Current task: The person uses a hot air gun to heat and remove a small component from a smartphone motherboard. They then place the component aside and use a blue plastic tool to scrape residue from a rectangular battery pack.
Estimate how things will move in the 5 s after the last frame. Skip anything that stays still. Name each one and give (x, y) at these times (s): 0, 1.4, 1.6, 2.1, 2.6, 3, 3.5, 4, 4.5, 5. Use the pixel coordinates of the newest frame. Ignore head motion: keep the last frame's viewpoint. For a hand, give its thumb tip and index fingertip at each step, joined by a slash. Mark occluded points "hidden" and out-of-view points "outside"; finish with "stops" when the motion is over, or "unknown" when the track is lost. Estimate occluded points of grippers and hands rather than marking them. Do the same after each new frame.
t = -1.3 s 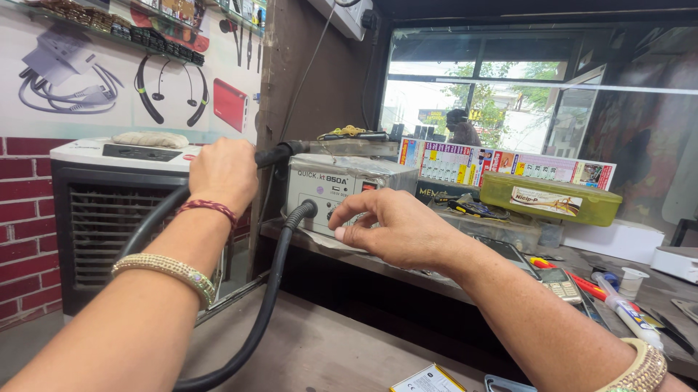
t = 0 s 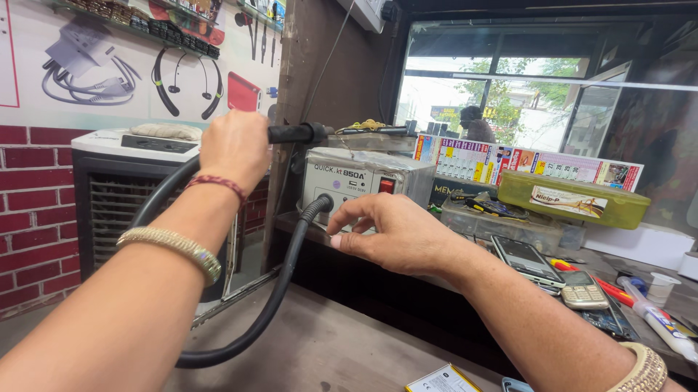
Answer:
black hot air gun with hose: (275, 134) (289, 158) (285, 152) (288, 161) (288, 161) (288, 161) (288, 161) (288, 161) hidden hidden
left hand: (255, 142)/(259, 138) (280, 192)/(283, 159) (312, 195)/(312, 171) (425, 307)/(436, 291) outside outside outside outside outside outside
right hand: (336, 244)/(334, 237) (329, 241)/(317, 230) (341, 251)/(329, 235) (448, 353)/(430, 342) outside outside outside outside outside outside

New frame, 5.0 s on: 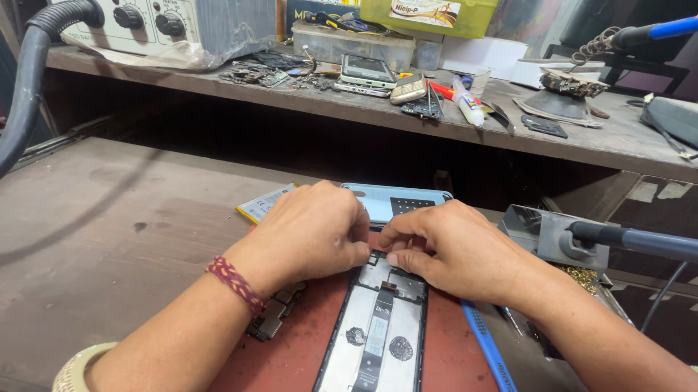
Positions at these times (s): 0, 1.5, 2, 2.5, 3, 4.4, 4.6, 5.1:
opened smartphone frame: (377, 330) (376, 322) (374, 326) (372, 324) (371, 312) stops
white phone battery with yellow edges: (267, 205) (267, 205) (267, 205) (267, 205) hidden (290, 199) (305, 192) (332, 188)
blue plastic toothbrush: (483, 340) (483, 340) (483, 340) (483, 340) (483, 340) (483, 340) (483, 340) (476, 315)
left hand: (355, 251)/(357, 242) (368, 244)/(361, 238) (370, 266)/(364, 245) (354, 219)/(356, 215) (325, 182)/(327, 180) (308, 192)/(299, 163) (319, 177)/(322, 171) (331, 165)/(345, 169)
right hand: (393, 261)/(380, 241) (384, 301)/(375, 244) (382, 294)/(378, 245) (383, 295)/(374, 242) (385, 248)/(377, 237) (413, 241)/(423, 240) (438, 268)/(460, 258) (443, 270)/(450, 256)

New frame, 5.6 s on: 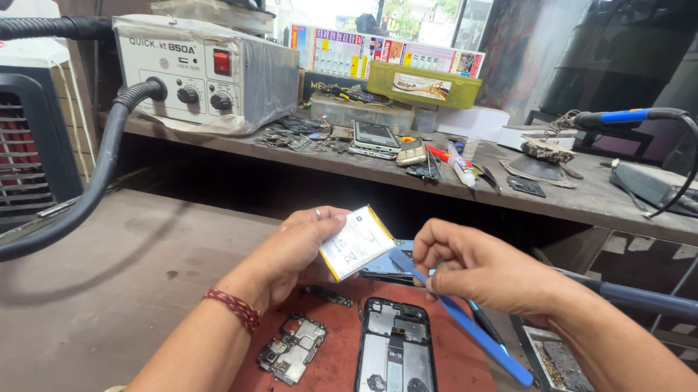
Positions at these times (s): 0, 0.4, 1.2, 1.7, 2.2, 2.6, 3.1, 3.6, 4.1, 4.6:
blue plastic toothbrush: (458, 315) (427, 267) (412, 225) (409, 245) (406, 252) (411, 251) (412, 258) (412, 253) (416, 254) (422, 252)
left hand: (343, 216)/(358, 224) (336, 214)/(357, 218) (329, 214)/(350, 217) (328, 213)/(353, 219) (337, 219)/(358, 221) (340, 223)/(361, 224) stops
right hand: (432, 286)/(415, 268) (406, 246)/(389, 241) (422, 228)/(398, 245) (412, 252)/(408, 256) (408, 261)/(400, 262) (414, 260)/(407, 255) (414, 264)/(408, 256) (414, 260)/(407, 254) (416, 261)/(412, 250) (424, 259)/(417, 246)

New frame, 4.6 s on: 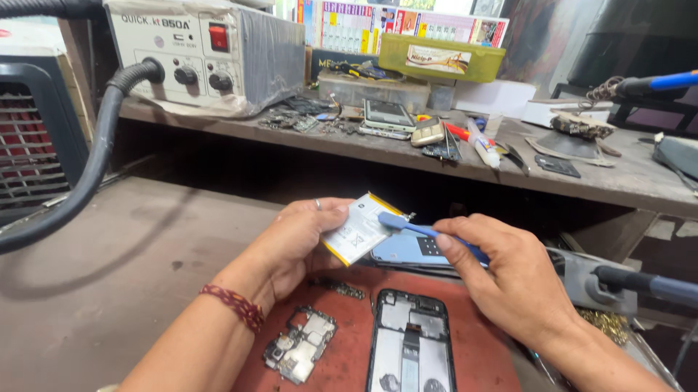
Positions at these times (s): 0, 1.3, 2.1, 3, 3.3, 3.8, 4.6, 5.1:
white phone battery with yellow edges: (363, 229) (365, 227) (366, 237) (367, 236) (372, 244) (359, 216) (342, 180) (366, 208)
blue plastic toothbrush: (437, 235) (401, 260) (433, 233) (393, 269) (418, 249) (428, 230) (433, 221) (433, 214)
left hand: (344, 208)/(366, 208) (343, 208)/(364, 206) (342, 187)/(371, 212) (335, 182)/(371, 215) (360, 196)/(381, 225) (352, 240)/(364, 183) (342, 178)/(340, 159) (370, 207)/(372, 196)
right hand: (439, 243)/(432, 229) (413, 268)/(403, 249) (435, 245)/(432, 228) (405, 281)/(400, 259) (423, 256)/(418, 234) (437, 241)/(431, 223) (442, 236)/(436, 212) (442, 229)/(439, 204)

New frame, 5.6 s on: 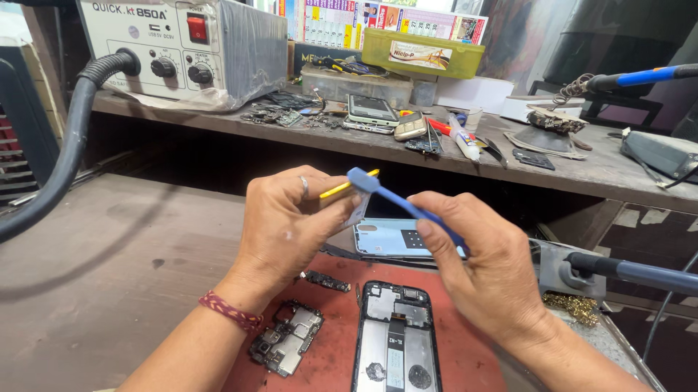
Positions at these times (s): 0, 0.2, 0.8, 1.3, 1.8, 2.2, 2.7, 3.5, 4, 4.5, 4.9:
white phone battery with yellow edges: (351, 200) (358, 198) (351, 205) (348, 202) (345, 209) (346, 208) (347, 207) (346, 208) (340, 210) (336, 212) (342, 212)
blue plastic toothbrush: (412, 209) (391, 222) (387, 220) (388, 217) (393, 215) (388, 226) (389, 221) (388, 221) (407, 216) (415, 217) (402, 219)
left hand: (356, 200)/(355, 194) (361, 209)/(361, 195) (358, 204)/(354, 199) (352, 200)/(347, 202) (352, 206)/(353, 202) (351, 205)/(348, 204) (351, 204)/(351, 197) (351, 204)/(347, 199) (347, 200)/(346, 192) (346, 199)/(342, 188) (353, 201)/(352, 193)
right hand: (417, 224)/(414, 201) (407, 238)/(400, 213) (401, 235)/(394, 212) (406, 236)/(394, 209) (407, 235)/(396, 204) (404, 243)/(390, 209) (405, 242)/(390, 209) (403, 240)/(390, 207) (413, 230)/(403, 198) (420, 233)/(409, 198) (413, 238)/(400, 203)

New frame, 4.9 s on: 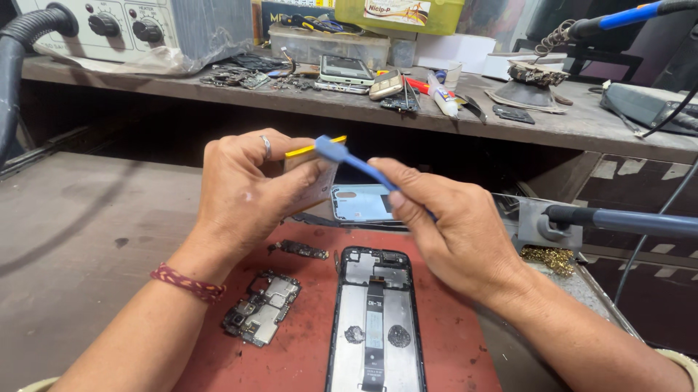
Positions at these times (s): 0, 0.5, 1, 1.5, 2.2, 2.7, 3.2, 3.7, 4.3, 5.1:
white phone battery with yellow edges: (315, 174) (312, 175) (298, 183) (297, 188) (299, 193) (300, 199) (296, 201) (295, 201) (294, 200) (292, 207)
blue plastic toothbrush: (380, 177) (395, 165) (387, 177) (375, 185) (365, 206) (378, 190) (382, 179) (366, 201) (356, 209) (390, 172)
left hand: (326, 161)/(324, 153) (320, 158)/(320, 149) (289, 132)/(307, 154) (292, 136)/(315, 141) (303, 142)/(323, 135) (303, 149)/(325, 143) (306, 152)/(327, 146) (304, 155)/(328, 149) (302, 156)/(328, 152) (308, 162)/(334, 162)
right hand: (392, 197)/(377, 160) (403, 188)/(391, 146) (398, 194)/(384, 171) (389, 203)/(370, 182) (381, 219)/(366, 203) (388, 205)/(376, 188) (394, 191)/(383, 177) (379, 210)/(373, 191) (373, 218)/(365, 200) (400, 183)/(396, 172)

